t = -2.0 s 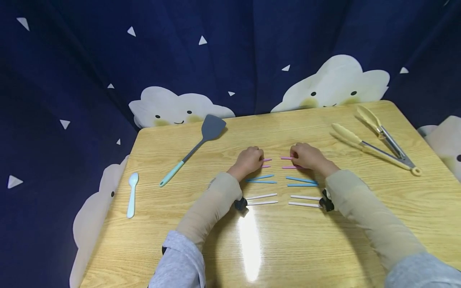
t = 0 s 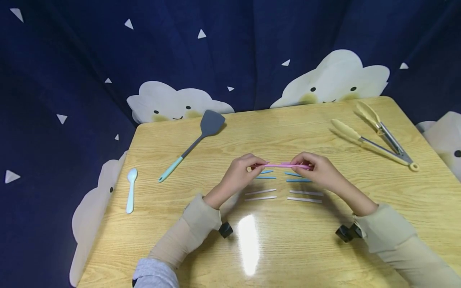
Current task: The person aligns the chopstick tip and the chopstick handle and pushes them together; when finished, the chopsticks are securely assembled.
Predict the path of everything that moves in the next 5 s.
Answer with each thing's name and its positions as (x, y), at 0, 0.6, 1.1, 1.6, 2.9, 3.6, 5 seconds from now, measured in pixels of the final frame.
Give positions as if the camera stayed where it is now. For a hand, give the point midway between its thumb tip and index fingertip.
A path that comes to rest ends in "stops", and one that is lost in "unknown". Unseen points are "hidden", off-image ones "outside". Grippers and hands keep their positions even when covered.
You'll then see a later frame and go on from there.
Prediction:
pink chopstick tip: (268, 166) (270, 167) (268, 167) (267, 170) (207, 187) hidden hidden
pink chopstick handle: (295, 166) (293, 167) (290, 166) (288, 168) (209, 171) stops
left hand: (268, 166) (268, 167) (267, 168) (266, 171) (208, 191) (246, 169) (261, 160)

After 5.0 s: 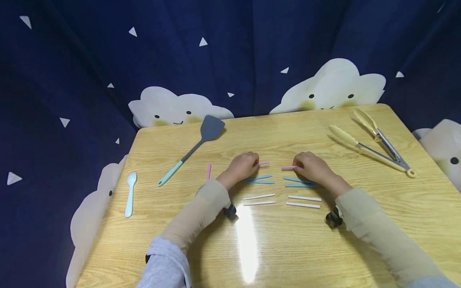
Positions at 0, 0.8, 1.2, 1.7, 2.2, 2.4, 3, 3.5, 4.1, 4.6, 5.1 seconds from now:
pink chopstick tip: (262, 164) (264, 166) (266, 168) (265, 170) (267, 172) (268, 173) (268, 175) (267, 174) (262, 172) (214, 178) (191, 200)
pink chopstick handle: (291, 167) (297, 165) (296, 168) (297, 169) (295, 171) (295, 172) (296, 174) (294, 172) (286, 168) (231, 162) (197, 180)
left hand: (260, 165) (263, 166) (263, 169) (263, 171) (265, 173) (265, 174) (266, 175) (266, 175) (259, 172) (214, 182) (192, 204)
right hand: (296, 168) (300, 167) (299, 170) (299, 170) (298, 172) (297, 173) (298, 176) (296, 175) (288, 169) (298, 167) (302, 177)

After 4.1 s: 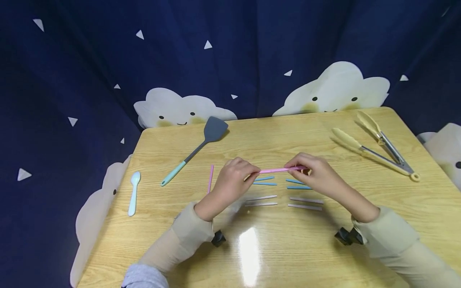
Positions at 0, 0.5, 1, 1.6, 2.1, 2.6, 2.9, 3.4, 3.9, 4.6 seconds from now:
pink chopstick tip: (264, 171) (216, 175) (193, 197) (194, 198) stops
pink chopstick handle: (288, 169) (233, 162) (200, 180) (199, 185) stops
blue chopstick tip: (263, 179) (263, 179) (263, 179) (263, 179) (263, 179) (271, 179) (271, 178) (271, 169) (263, 162) hidden
blue chopstick handle: (296, 182) (296, 182) (296, 182) (296, 182) (296, 182) (296, 180) (295, 180) (298, 169) (303, 161) (294, 166)
left hand: (261, 173) (217, 182) (194, 204) (202, 194) (259, 178) (269, 179) (268, 178) (269, 169) (262, 164) (262, 168)
right hand: (290, 170) (300, 168) (304, 179) (299, 181) (299, 183) (299, 183) (300, 181) (302, 171) (303, 163) (296, 168)

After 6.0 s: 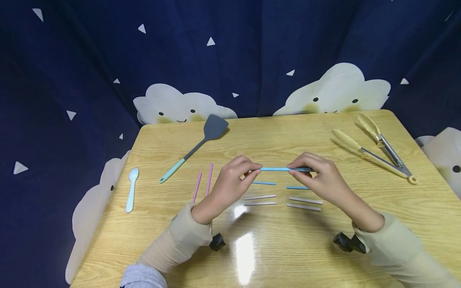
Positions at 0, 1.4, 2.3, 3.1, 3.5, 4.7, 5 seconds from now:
blue chopstick tip: (265, 169) (189, 189) (185, 201) stops
blue chopstick handle: (291, 170) (198, 171) (192, 182) stops
blue chopstick tip: (263, 183) (263, 183) (263, 183) (263, 183) (267, 184) (269, 172) (269, 172)
blue chopstick handle: (300, 188) (300, 188) (297, 187) (299, 187) (298, 187) (296, 170) (296, 169)
left hand: (263, 170) (190, 192) (186, 205) (256, 183) (265, 184) (266, 174) (266, 174)
right hand: (292, 172) (307, 189) (305, 188) (303, 188) (298, 189) (295, 172) (294, 172)

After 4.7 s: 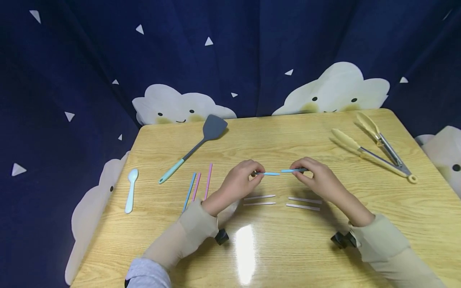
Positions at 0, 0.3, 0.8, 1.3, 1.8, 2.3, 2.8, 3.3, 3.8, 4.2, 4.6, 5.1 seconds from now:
blue chopstick tip: (267, 174) (266, 173) (264, 172) (264, 172) (266, 172) (263, 171) (260, 171) (220, 170) (181, 187) (176, 199) (177, 206) (176, 210)
blue chopstick handle: (295, 170) (295, 170) (294, 172) (291, 172) (290, 172) (288, 172) (284, 171) (241, 160) (192, 172) (185, 181) (184, 185) (184, 186)
white chopstick handle: (305, 200) (305, 200) (305, 200) (305, 200) (305, 200) (305, 200) (305, 200) (305, 200) (305, 200) (305, 200) (298, 197) (298, 186)
left hand: (265, 174) (265, 174) (261, 173) (262, 175) (264, 174) (263, 173) (259, 170) (219, 175) (181, 191) (178, 201) (180, 207) (212, 186)
right hand: (294, 172) (293, 172) (293, 173) (292, 174) (293, 174) (291, 174) (286, 170) (304, 183) (307, 198) (305, 200) (305, 198) (304, 188)

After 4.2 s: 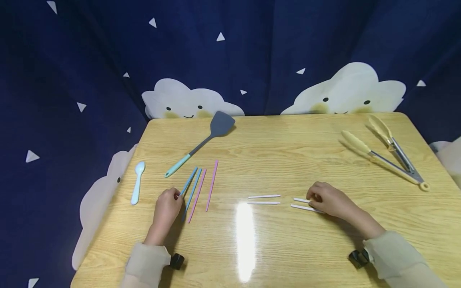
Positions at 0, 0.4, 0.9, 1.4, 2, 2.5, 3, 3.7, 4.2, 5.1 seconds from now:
blue chopstick tip: (182, 194) (182, 201) (182, 205) (181, 211) stops
white chopstick tip: (264, 196) (264, 196) (264, 196) (264, 196) (275, 196) (274, 180) (275, 168) (276, 164) (272, 162) (277, 165)
white chopstick handle: (304, 201) (304, 199) (306, 188) (305, 187) (306, 183) (306, 175) (305, 171) (308, 167) (301, 165) (308, 167)
left hand: (183, 196) (184, 202) (217, 183) (266, 192) (273, 194) (270, 180) (272, 167) stops
right hand: (310, 202) (311, 200) (310, 190) (308, 186) (308, 182) (306, 174) (304, 171) (304, 167) (303, 166) (300, 168)

